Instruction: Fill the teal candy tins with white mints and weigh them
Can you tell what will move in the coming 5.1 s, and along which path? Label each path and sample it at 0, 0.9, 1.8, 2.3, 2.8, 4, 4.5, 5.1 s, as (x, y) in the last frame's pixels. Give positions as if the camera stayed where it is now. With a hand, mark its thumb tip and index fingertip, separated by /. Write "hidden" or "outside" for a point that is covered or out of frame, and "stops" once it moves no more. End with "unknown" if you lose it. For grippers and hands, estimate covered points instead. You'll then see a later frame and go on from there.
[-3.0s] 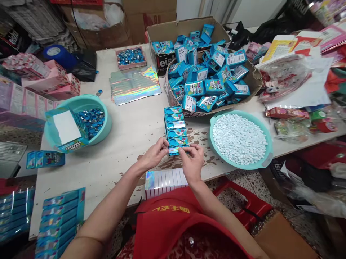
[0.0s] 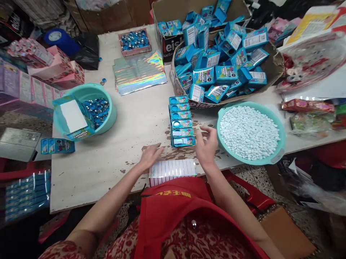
holographic sticker sheet: (173, 171) (173, 172) (171, 171) (171, 171) (171, 171) (176, 166) stops
left hand: (164, 150)/(164, 148) (150, 165)/(149, 161) (155, 163)/(157, 160) (171, 124)/(171, 120) (177, 132)/(174, 122) (186, 165)/(187, 158) (193, 159)/(193, 163) (196, 160)/(193, 163)
right hand: (196, 133)/(199, 131) (154, 167)/(151, 165) (157, 161)/(160, 164) (182, 121)/(184, 123) (184, 119)/(189, 112) (199, 161)/(200, 156) (202, 163)/(204, 158) (201, 162)/(200, 162)

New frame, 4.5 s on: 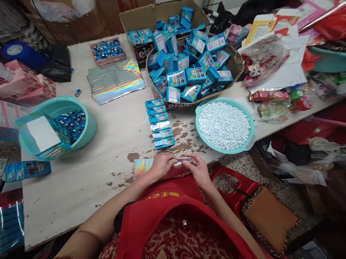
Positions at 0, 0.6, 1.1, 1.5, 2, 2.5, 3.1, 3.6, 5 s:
holographic sticker sheet: (161, 169) (162, 168) (161, 173) (158, 176) (155, 173) (154, 173) (154, 173) (159, 171) (152, 178)
left hand: (176, 159)/(178, 163) (180, 160)/(178, 163) (164, 162)/(160, 166) (162, 164)/(157, 161) (153, 164)/(148, 167) (143, 161)/(140, 166) (140, 164)/(141, 169) (126, 164)/(125, 172) (165, 163)/(165, 167)
right hand: (184, 161)/(186, 156) (183, 161)/(184, 161) (183, 155)/(183, 159) (166, 160)/(168, 163) (165, 158)/(167, 162) (164, 157)/(167, 161) (164, 157)/(167, 161) (166, 157)/(169, 161) (172, 161)/(169, 156)

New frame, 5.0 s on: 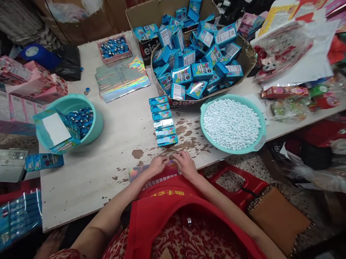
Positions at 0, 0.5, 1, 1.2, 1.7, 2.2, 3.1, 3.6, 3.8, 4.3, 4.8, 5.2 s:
holographic sticker sheet: (154, 175) (154, 175) (151, 174) (151, 174) (151, 174) (151, 174) (152, 173) (151, 172) (145, 170) (145, 170) (145, 170) (152, 172)
left hand: (167, 161)/(168, 165) (168, 159)/(169, 162) (168, 160)/(169, 162) (156, 136)/(158, 136) (150, 117)/(150, 115) (152, 131)/(152, 125) (163, 161)/(164, 164) (166, 164)/(168, 161) (162, 166)/(163, 174) (147, 110)/(147, 107) (152, 131)/(152, 126) (162, 165)/(162, 163)
right hand: (174, 159)/(172, 154) (174, 166)/(173, 165) (173, 157)/(175, 160) (163, 132)/(166, 136) (161, 114)/(163, 114) (169, 111)/(175, 107) (172, 166)/(166, 161) (170, 167)/(171, 170) (166, 161)/(168, 164) (158, 105)/(161, 108) (171, 107)/(177, 105) (171, 161)/(173, 160)

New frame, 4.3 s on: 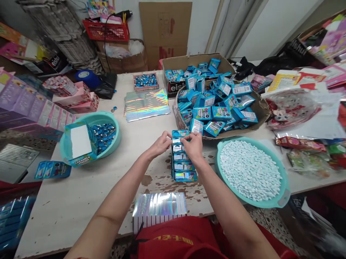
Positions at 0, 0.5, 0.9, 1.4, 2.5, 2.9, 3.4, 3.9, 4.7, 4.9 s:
stack of teal candy boxes: (183, 155) (183, 155) (183, 155) (183, 155) (183, 155) (183, 155) (182, 157) (107, 188) stops
left hand: (172, 140)/(172, 137) (170, 159)/(169, 153) (171, 198)/(171, 195) (169, 193)/(169, 197) (171, 134)/(172, 131) (173, 136)/(171, 135) (174, 145)/(177, 139) (105, 180)/(101, 178) (165, 194)/(166, 196) (165, 192)/(166, 195)
right hand: (182, 136)/(184, 139) (194, 140)/(199, 138) (182, 196)/(184, 194) (178, 204)/(172, 196) (182, 131)/(182, 132) (182, 131)/(186, 130) unknown

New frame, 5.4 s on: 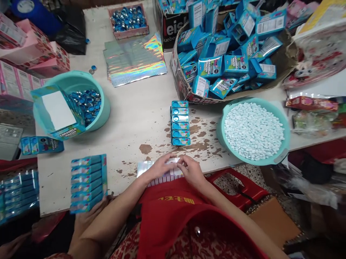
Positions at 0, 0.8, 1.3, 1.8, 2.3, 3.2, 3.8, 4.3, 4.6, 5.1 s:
left hand: (175, 161)/(176, 159) (173, 142)/(171, 137) (167, 164)/(165, 160) (162, 159)/(163, 162) (163, 158)/(164, 160) (175, 132)/(171, 129) (173, 147)/(171, 140) (158, 165)/(156, 169) (158, 162)/(157, 166) (159, 159)/(159, 162)
right hand: (178, 163)/(179, 166) (184, 139)/(190, 137) (180, 161)/(183, 156) (168, 164)/(166, 160) (170, 166)/(171, 168) (181, 132)/(183, 134) (191, 134)/(194, 133) (177, 162)/(176, 157) (165, 168)/(161, 165) (167, 166)/(167, 168)

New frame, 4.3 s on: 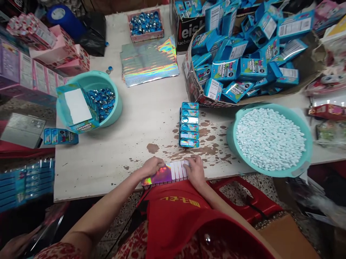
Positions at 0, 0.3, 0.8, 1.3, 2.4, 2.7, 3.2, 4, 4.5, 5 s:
left hand: (164, 164)/(162, 169) (164, 161)/(163, 166) (165, 158)/(165, 162) (181, 135)/(183, 137) (170, 151)/(167, 152) (159, 166)/(158, 167) (158, 161)/(158, 164) (159, 159)/(159, 163) (179, 140)/(177, 145) (178, 119)/(178, 117)
right hand: (183, 163)/(182, 158) (170, 168)/(167, 165) (173, 166)/(173, 169) (187, 135)/(188, 137) (201, 135)/(202, 134) (186, 159)/(185, 158) (166, 167)/(164, 165) (164, 165)/(165, 166) (186, 137)/(185, 140) (191, 118)/(195, 117)

